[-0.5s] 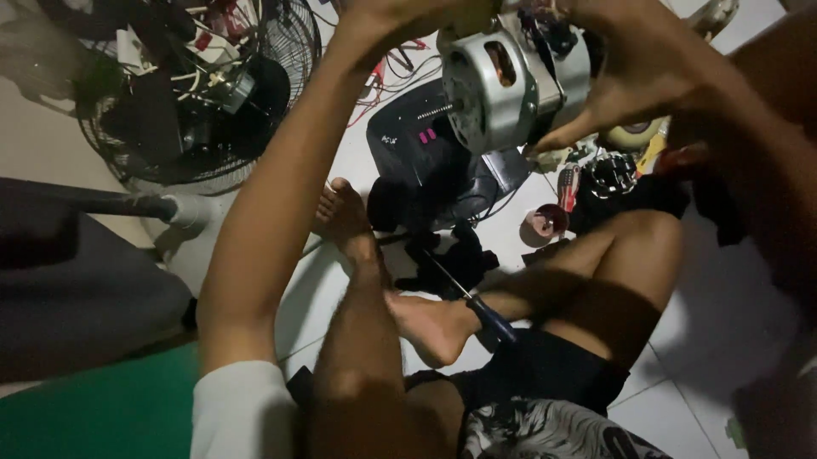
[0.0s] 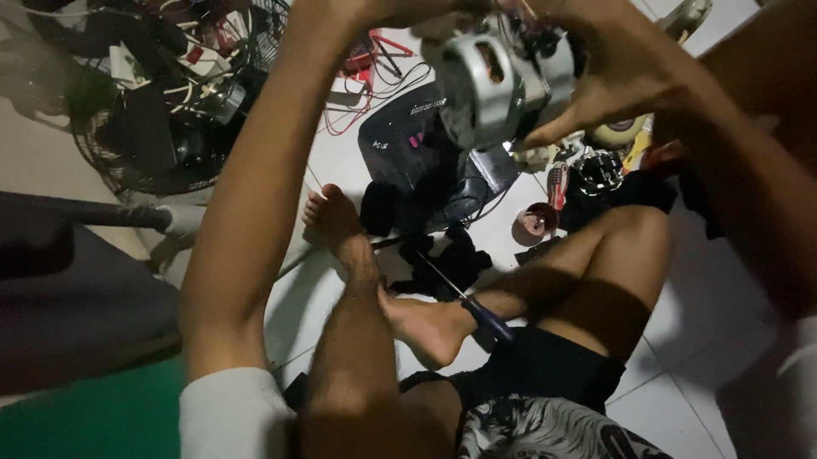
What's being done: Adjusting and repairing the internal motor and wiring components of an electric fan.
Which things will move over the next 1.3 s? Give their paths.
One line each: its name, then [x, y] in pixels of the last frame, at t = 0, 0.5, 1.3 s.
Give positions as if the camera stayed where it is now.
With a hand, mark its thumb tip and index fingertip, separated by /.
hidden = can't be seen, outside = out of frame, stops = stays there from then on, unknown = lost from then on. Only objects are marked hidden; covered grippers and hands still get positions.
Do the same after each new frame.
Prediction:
silver fan motor: [506, 77] [504, 61] [525, 105]
left hand: [434, 4]/[400, 3] [385, 33]/[391, 42] [472, 157]/[457, 138]
right hand: [536, 136]/[499, 25] [540, 123]/[550, 16] [574, 151]/[507, 42]

